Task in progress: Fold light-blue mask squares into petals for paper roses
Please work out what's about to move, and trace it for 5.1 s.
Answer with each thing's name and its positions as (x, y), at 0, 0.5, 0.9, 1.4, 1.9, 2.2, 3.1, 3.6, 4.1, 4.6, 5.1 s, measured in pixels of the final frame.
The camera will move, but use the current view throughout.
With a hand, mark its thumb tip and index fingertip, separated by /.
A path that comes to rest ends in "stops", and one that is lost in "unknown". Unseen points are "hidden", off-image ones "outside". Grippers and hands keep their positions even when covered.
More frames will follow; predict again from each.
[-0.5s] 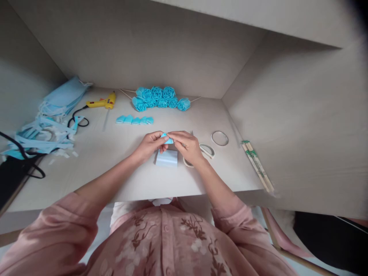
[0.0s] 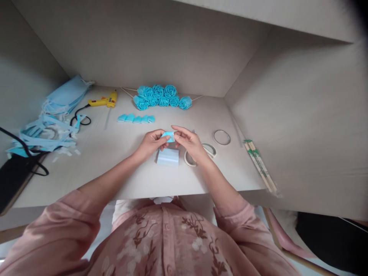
folded light-blue mask square: (169, 136) (170, 138) (167, 135) (164, 133) (165, 133) (165, 133) (166, 135) (171, 142) (172, 142) (172, 141) (172, 144)
left hand: (172, 138)/(168, 141) (172, 139)/(169, 142) (169, 136)/(166, 138) (165, 133)/(163, 135) (166, 133)/(164, 135) (165, 133)/(163, 135) (168, 136)/(164, 139) (175, 143)/(170, 145) (176, 143)/(171, 145) (174, 142)/(171, 145) (174, 145)/(170, 147)
right hand: (175, 136)/(171, 127) (174, 138)/(170, 129) (204, 120)/(201, 113) (192, 140)/(190, 137) (194, 137)/(190, 134) (191, 136)/(189, 135) (195, 135)/(192, 136) (186, 143)/(182, 142) (180, 145)/(174, 143) (178, 146)/(172, 144) (176, 144)/(172, 132)

